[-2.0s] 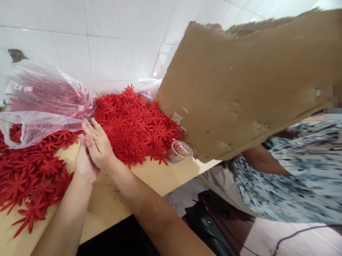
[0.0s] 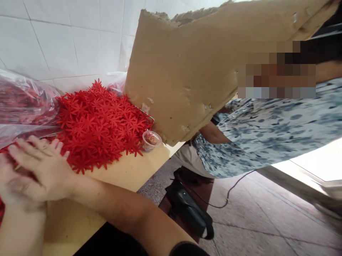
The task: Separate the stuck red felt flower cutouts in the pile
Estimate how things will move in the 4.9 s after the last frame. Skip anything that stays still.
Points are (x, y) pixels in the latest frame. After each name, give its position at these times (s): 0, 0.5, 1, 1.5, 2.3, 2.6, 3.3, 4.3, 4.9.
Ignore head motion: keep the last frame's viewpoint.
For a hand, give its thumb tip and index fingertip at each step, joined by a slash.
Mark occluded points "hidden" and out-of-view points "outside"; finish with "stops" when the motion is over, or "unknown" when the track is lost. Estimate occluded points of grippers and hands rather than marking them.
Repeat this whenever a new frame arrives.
stack of red felt flower cutouts: hidden hidden (77, 159) (58, 151) (57, 155) (53, 152) (62, 153) (62, 151) (65, 148)
right hand: (15, 180)/(15, 149) (23, 165)/(32, 138) (66, 132)/(62, 127) (64, 139)/(63, 140) (54, 156)/(56, 154) (53, 160)/(55, 146) (143, 154)/(150, 150) (68, 149)/(68, 148) (80, 136)/(83, 135)

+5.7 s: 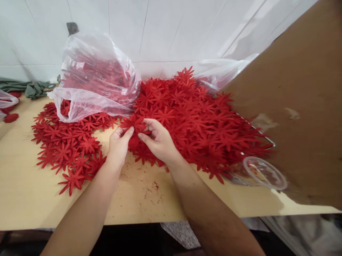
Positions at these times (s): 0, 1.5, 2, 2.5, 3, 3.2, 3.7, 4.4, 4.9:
stack of red felt flower cutouts: (135, 125) (136, 128) (135, 130) (132, 126) (132, 130) (118, 125) (134, 126) stops
left hand: (135, 128)/(135, 127) (136, 129)/(134, 134) (141, 136)/(140, 136) (132, 127)/(132, 122) (128, 126)/(125, 128) (121, 124)/(117, 127) (138, 131)/(135, 135) (138, 132)/(136, 135) (136, 134)/(134, 130)
right hand: (138, 134)/(140, 123) (135, 134)/(136, 131) (153, 122)/(155, 122) (149, 122)/(152, 128) (140, 130)/(142, 135) (146, 125)/(149, 129) (141, 129)/(142, 121) (146, 127)/(142, 123) (156, 120)/(160, 121)

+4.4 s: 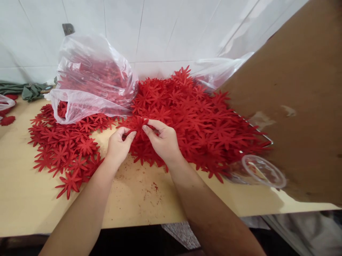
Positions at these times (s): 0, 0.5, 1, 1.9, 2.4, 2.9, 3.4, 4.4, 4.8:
stack of red felt flower cutouts: (136, 126) (134, 128) (134, 130) (132, 131) (136, 133) (118, 127) (140, 127) (121, 124) (120, 125)
left hand: (136, 133)/(134, 136) (134, 134)/(132, 131) (134, 132)/(133, 137) (136, 136)/(135, 134) (133, 129)/(127, 129) (123, 128)/(120, 125) (137, 130)/(138, 126) (122, 121)/(119, 127) (121, 124)/(117, 127)
right hand: (144, 127)/(140, 123) (154, 120)/(158, 121) (159, 119)/(160, 127) (156, 121)/(158, 124) (145, 134)/(142, 133) (167, 116)/(168, 120) (142, 128)/(146, 132) (143, 148)/(146, 138) (145, 134)/(149, 134)

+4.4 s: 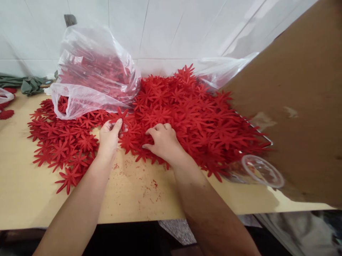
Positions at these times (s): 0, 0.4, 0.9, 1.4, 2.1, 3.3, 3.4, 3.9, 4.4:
stack of red felt flower cutouts: (123, 120) (122, 121) (124, 124) (138, 130) (135, 126) (134, 127) (133, 126) (122, 125) (126, 127)
left hand: (124, 117)/(120, 123) (123, 121)/(118, 124) (125, 128)/(124, 122) (146, 134)/(139, 132) (133, 127)/(132, 126) (140, 130)/(137, 129) (137, 129)/(134, 128) (131, 124)/(127, 124) (131, 125)/(128, 126)
right hand: (143, 145)/(147, 136) (146, 131)/(150, 132) (153, 118)/(163, 131) (142, 123)/(152, 136) (143, 126)/(147, 129) (138, 129)/(142, 126) (137, 132)/(139, 126) (139, 128)/(146, 132) (144, 126)/(145, 132)

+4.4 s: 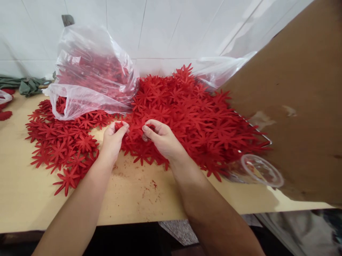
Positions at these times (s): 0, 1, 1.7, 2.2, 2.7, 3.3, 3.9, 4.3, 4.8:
stack of red felt flower cutouts: (124, 127) (128, 127) (124, 128) (133, 127) (133, 124) (131, 128) (115, 119) (123, 129) (122, 122)
left hand: (129, 125)/(126, 126) (133, 125)/(127, 122) (123, 120)/(127, 121) (132, 127)/(130, 127) (133, 125)/(136, 131) (133, 126)/(129, 126) (117, 120)/(115, 125) (127, 124)/(123, 126) (127, 120)/(121, 129)
right hand: (142, 127)/(144, 132) (142, 125)/(146, 129) (164, 112)/(174, 112) (129, 134)/(130, 126) (136, 130)/(131, 128) (132, 134)/(133, 132) (149, 120)/(152, 124) (167, 116)/(171, 109) (164, 119)/(170, 112)

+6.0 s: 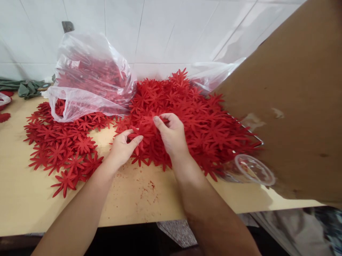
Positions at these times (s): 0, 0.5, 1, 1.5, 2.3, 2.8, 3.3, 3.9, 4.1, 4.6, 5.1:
stack of red felt flower cutouts: (131, 134) (132, 130) (128, 133) (133, 131) (131, 130) (128, 131) (132, 129) (125, 131) (132, 131) (132, 133) (126, 130)
red felt flower cutout: hidden hidden hidden hidden hidden hidden (134, 142) (142, 170) stops
left hand: (144, 137)/(141, 131) (138, 133)/(136, 133) (133, 132)/(131, 126) (137, 135)/(137, 133) (134, 132)/(130, 134) (134, 132)/(133, 127) (135, 133)/(133, 121) (129, 130)/(130, 126) (132, 128)/(134, 125) (136, 134)/(136, 133) (129, 131)/(127, 132)
right hand: (154, 116)/(159, 119) (138, 127)/(140, 125) (157, 117)/(161, 116) (138, 128)/(141, 125) (137, 134)/(138, 127) (153, 121)/(154, 116) (137, 130)/(136, 125) (148, 121)/(149, 128) (141, 124)/(146, 134) (149, 119)/(153, 133) (159, 114)/(161, 126)

